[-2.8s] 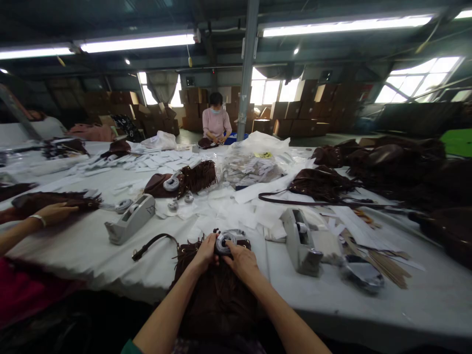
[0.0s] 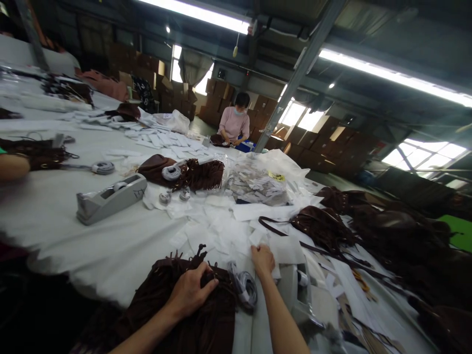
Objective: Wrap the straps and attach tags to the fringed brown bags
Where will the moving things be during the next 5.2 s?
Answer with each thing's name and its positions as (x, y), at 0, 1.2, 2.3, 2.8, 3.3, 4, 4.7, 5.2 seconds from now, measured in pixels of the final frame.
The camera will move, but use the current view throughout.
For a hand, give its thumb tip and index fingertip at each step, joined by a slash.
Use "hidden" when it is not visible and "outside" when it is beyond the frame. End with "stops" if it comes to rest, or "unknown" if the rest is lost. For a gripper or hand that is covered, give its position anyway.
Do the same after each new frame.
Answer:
fringed brown bag: (181, 310) (176, 302) outside stops
short wrapped strap with metal rings: hidden hidden hidden hidden (202, 282) (205, 272) (202, 275) (193, 270)
small white wrapping paper: (257, 239) (240, 233) hidden (199, 288) (208, 288) (212, 281) (212, 277) (206, 283)
right hand: (254, 246)/(255, 249) (239, 232)/(240, 231) unknown

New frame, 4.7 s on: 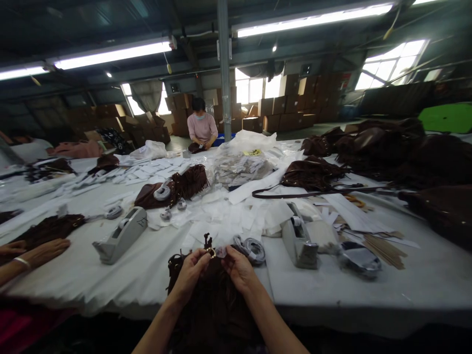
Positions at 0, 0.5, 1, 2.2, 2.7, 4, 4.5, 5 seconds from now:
short wrapped strap with metal rings: (210, 253) (204, 254) (207, 251) (210, 244) (209, 232) (196, 209) (188, 207) (197, 218)
small white wrapping paper: (221, 252) (215, 256) (222, 252) (221, 237) (213, 224) (197, 200) hidden hidden
left hand: (211, 255)/(209, 258) (213, 250)/(211, 251) (206, 248)/(211, 254) (215, 248)/(207, 223) (210, 239)/(210, 229) (193, 213)/(192, 208) (187, 213)/(192, 214) (190, 231)/(188, 214)
right hand: (227, 246)/(227, 248) (221, 253)/(219, 253) (229, 244)/(229, 247) (222, 236)/(218, 236) (213, 228)/(209, 230) (199, 207)/(196, 208) unknown

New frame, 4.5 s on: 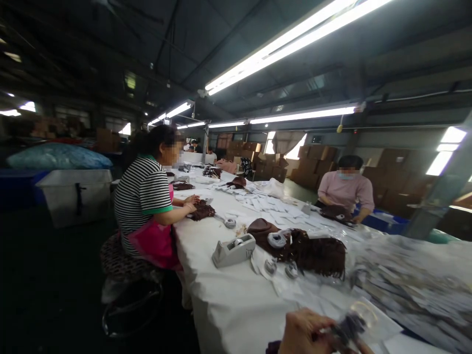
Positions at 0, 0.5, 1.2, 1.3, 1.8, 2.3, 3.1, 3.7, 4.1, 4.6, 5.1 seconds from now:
short wrapped strap with metal rings: (347, 328) (346, 352) (319, 334) (314, 338) (297, 332) (312, 351) outside outside outside outside outside
left hand: (344, 338)/(348, 343) outside/(326, 323) (306, 346)/outside outside/(312, 352) outside outside (339, 346)/(331, 349) outside outside outside outside

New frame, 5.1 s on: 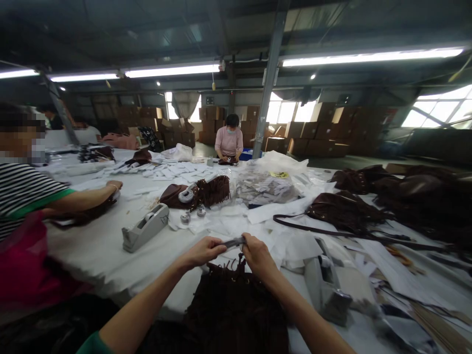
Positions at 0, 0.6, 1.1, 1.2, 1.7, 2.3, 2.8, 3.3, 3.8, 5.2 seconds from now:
short wrapped strap with metal rings: (231, 243) (228, 244) (220, 244) (220, 246) (218, 248) (219, 252) (223, 253) (228, 260) (229, 239) (225, 266)
left hand: (228, 248)/(219, 254) (227, 243)/(223, 250) (223, 237)/(219, 252) (223, 237)/(219, 252) (223, 238)/(218, 249) (225, 242)/(221, 258) (230, 247)/(229, 249) (232, 256)/(232, 262) (233, 228)/(235, 234) (233, 244)/(231, 260)
right hand: (247, 244)/(240, 237) (230, 240)/(233, 238) (226, 239)/(224, 245) (227, 240)/(225, 245) (227, 244)/(226, 244) (226, 251)/(226, 249) (227, 254)/(231, 254) unknown

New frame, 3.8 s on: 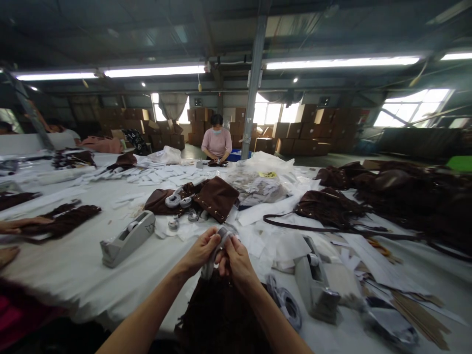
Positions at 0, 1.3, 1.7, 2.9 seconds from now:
short wrapped strap with metal rings: (217, 246) (213, 274) (211, 276) (213, 271)
left hand: (220, 233)/(223, 239) (221, 250)/(220, 267) (222, 263)/(218, 280) (221, 260)/(225, 267)
right hand: (226, 235)/(219, 238) (219, 240)/(214, 254) (218, 249)/(214, 259) (222, 265)/(216, 251)

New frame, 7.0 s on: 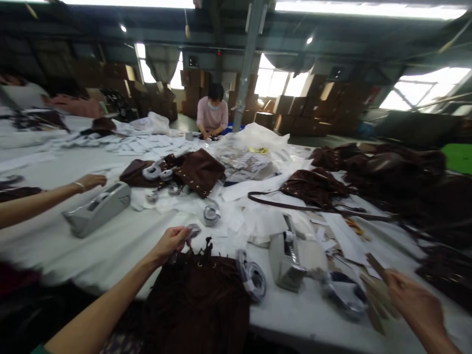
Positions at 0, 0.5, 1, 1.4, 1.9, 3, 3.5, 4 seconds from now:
short wrapped strap with metal rings: (190, 232) (184, 232) (178, 242) (190, 235) (184, 232) (199, 234) (202, 240) (199, 239)
brown cardboard strip: (377, 266) (232, 244) (198, 234) (203, 233) (201, 237) (204, 240) (207, 245) (204, 241)
left hand: (191, 227)/(189, 241) (185, 224)/(191, 231) (182, 234)/(187, 239) (192, 229)/(194, 232) (187, 219)/(194, 229) (200, 235)/(194, 232) (202, 244)/(196, 240) (200, 241)/(192, 240)
right hand: (382, 267)/(379, 278) (237, 241)/(237, 248) (194, 233)/(194, 234) (197, 232)/(196, 231) (206, 237)/(203, 247) (205, 235)/(202, 240) (205, 242)/(205, 241) (200, 244)/(197, 241)

